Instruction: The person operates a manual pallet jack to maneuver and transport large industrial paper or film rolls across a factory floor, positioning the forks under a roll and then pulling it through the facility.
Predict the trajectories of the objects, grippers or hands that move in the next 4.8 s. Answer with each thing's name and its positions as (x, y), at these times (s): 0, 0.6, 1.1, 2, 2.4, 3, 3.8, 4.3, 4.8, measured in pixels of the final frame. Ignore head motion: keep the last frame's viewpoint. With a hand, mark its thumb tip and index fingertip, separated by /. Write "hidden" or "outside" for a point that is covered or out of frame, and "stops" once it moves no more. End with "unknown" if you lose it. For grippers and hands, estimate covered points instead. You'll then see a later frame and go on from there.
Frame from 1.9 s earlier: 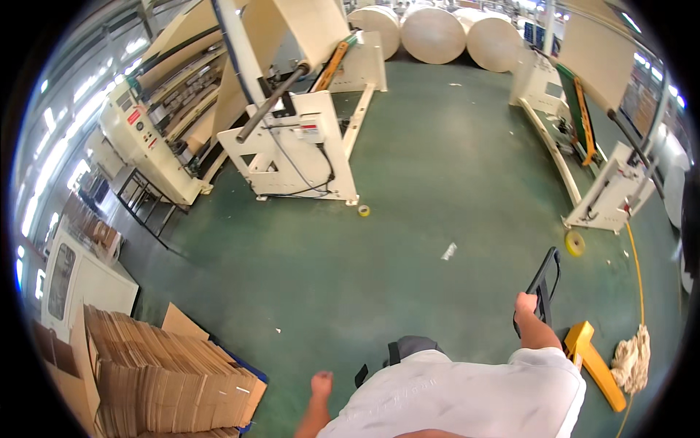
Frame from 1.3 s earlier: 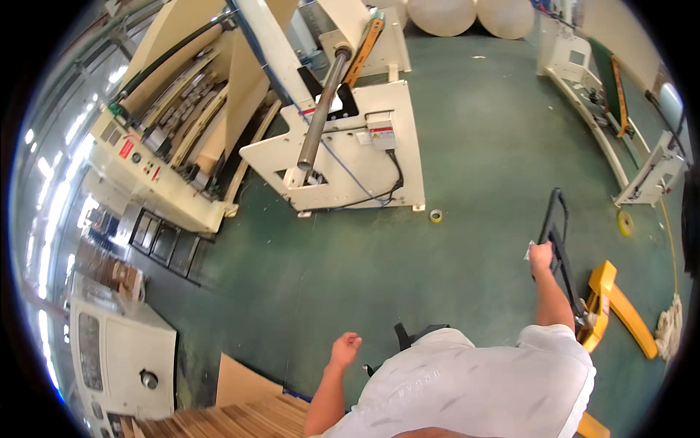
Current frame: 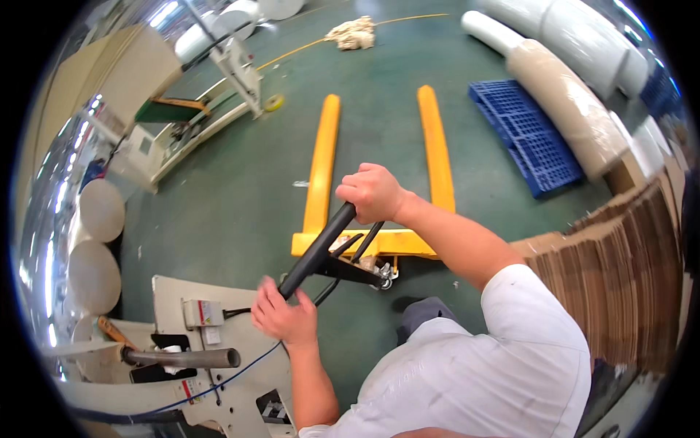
yellow pallet jack with black handle: (370, 242) (482, 327) (493, 381) (490, 324) (505, 226) (498, 116) (475, 39) (455, 17) (461, 9)
left hand: (292, 291)/(267, 281) (427, 396)/(413, 395) (437, 414)/(434, 410) (375, 285)/(373, 287) (387, 169)/(389, 174) (435, 71)/(434, 78) (433, 18)/(431, 23) outside/(421, 1) outside
right hand: (356, 200)/(355, 197) (499, 301)/(508, 299) (531, 332)/(537, 335) (520, 311)/(526, 311) (526, 228)/(530, 222) (528, 107)/(530, 98) (491, 30)/(492, 27) (470, 12)/(471, 8) (486, 3)/(487, 1)

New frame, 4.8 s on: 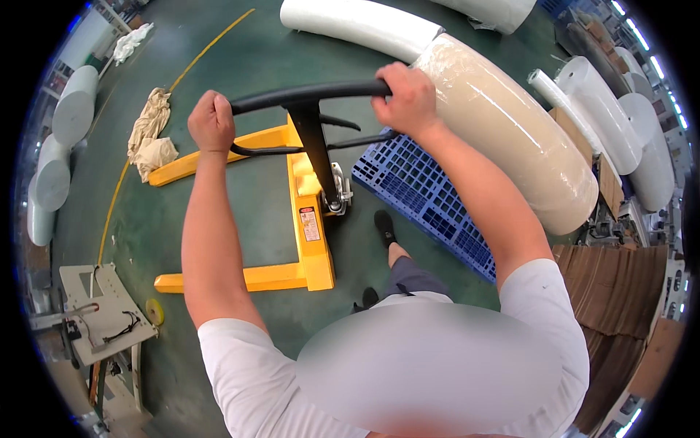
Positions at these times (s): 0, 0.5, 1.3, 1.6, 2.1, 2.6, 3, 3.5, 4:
yellow pallet jack with black handle: (307, 197) (305, 60) (268, 7) (269, 9) outside outside outside outside outside
left hand: (218, 94)/(223, 104) (238, 1)/(237, 10) outside outside outside outside outside outside outside
right hand: (379, 91)/(381, 81) (343, 0)/outside (382, 9)/(380, 6) (376, 2)/outside outside outside outside outside outside

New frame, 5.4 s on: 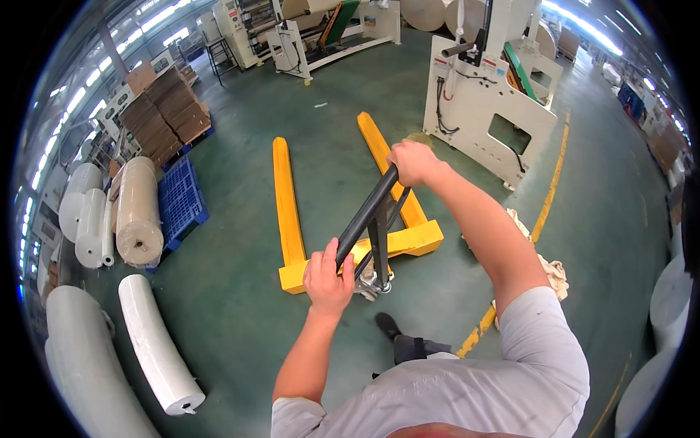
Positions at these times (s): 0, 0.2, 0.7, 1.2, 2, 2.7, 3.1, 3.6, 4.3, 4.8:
yellow pallet jack with black handle: (366, 250) (323, 215) (246, 158) (213, 129) (230, 85) (261, 56) (286, 42) (312, 29) (358, 18) (383, 15)
left hand: (345, 256)/(335, 240) (282, 228)/(271, 215) (195, 169)/(195, 168) (191, 119)/(188, 120) (204, 74)/(204, 78) (247, 43)/(249, 45) (279, 30)/(280, 33) (317, 18)/(317, 21) (361, 11)/(360, 12) (389, 9)/(388, 9)
right hand: (404, 172)/(398, 168) (345, 157)/(344, 156) (248, 132)/(242, 126) (221, 103)/(220, 102) (220, 72)/(223, 70) (256, 43)/(258, 42) (282, 32)/(284, 31) (322, 21)/(323, 20) (371, 14)/(372, 13) (400, 12)/(400, 11)

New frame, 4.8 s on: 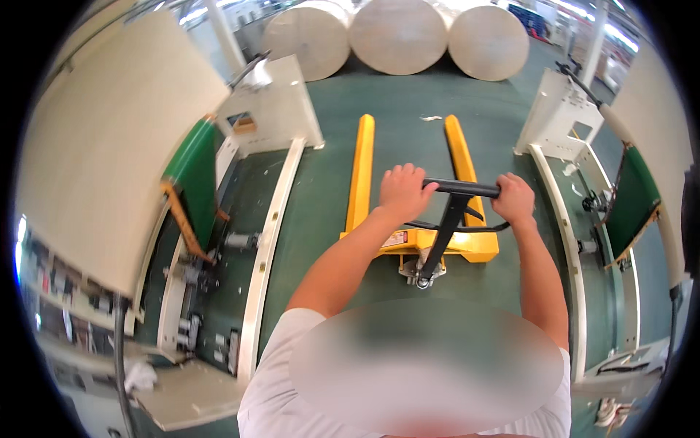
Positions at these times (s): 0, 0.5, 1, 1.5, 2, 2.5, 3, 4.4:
yellow pallet jack with black handle: (419, 240) (424, 126) (410, 79) (402, 57) (408, 42) (403, 35) (403, 29) (400, 29)
left hand: (433, 186)/(419, 181) (409, 95)/(400, 94) (396, 58)/(388, 59) (389, 40)/(385, 40) (396, 30)/(393, 29) (396, 23)/(392, 23) (397, 28)/(395, 25) (394, 40)/(392, 40)
right hand: (497, 190)/(501, 189) (456, 101)/(457, 98) (430, 61)/(431, 59) (417, 44)/(418, 42) (419, 31)/(419, 30) (415, 24)/(416, 23) (417, 26)/(417, 26) (413, 37)/(414, 38)

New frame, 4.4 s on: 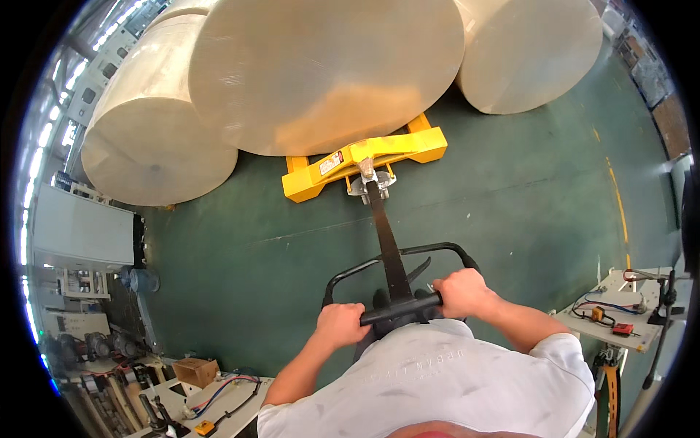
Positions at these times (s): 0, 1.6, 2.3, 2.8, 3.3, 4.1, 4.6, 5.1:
yellow pallet jack with black handle: (365, 157) (344, 237) (357, 224) (358, 207) (352, 210) (354, 218) (359, 202) (364, 195)
left hand: (367, 326)/(355, 319) (373, 407)/(371, 409) (364, 399)/(361, 399) (382, 404)/(381, 404) (378, 400)/(374, 399) (375, 402)/(372, 401) stops
right hand: (443, 309)/(446, 296) (430, 309)/(431, 300) (439, 318)/(439, 302) (439, 327)/(439, 312) (437, 318)/(439, 306) (431, 316)/(434, 300) (435, 335)/(436, 319) (436, 339)/(442, 327)

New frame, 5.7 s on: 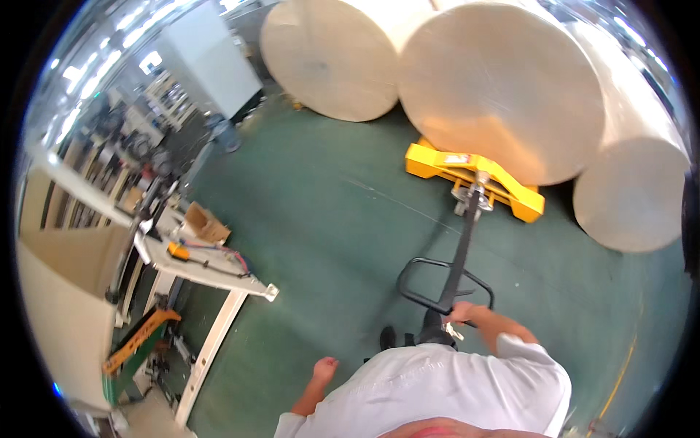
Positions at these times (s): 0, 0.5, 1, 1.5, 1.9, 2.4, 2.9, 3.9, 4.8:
yellow pallet jack with black handle: (479, 173) (470, 187) (471, 182) (479, 174) (470, 180) (469, 184) (474, 190) (472, 179) (469, 169)
left hand: (342, 358)/(339, 359) (339, 360)/(336, 362) (339, 368)/(335, 369) (354, 352)/(350, 351) (352, 355)/(348, 355) (342, 360)/(339, 360) (339, 356)/(336, 357) (347, 372)/(342, 371) (352, 332)/(349, 332)
right hand: (448, 322)/(461, 317) (447, 323)/(456, 320) (464, 301)/(468, 303) (490, 270)/(500, 265) (494, 266)/(500, 263) (464, 306)/(471, 306) (452, 311)/(457, 313) (498, 247)/(504, 242) (449, 319)/(458, 317)

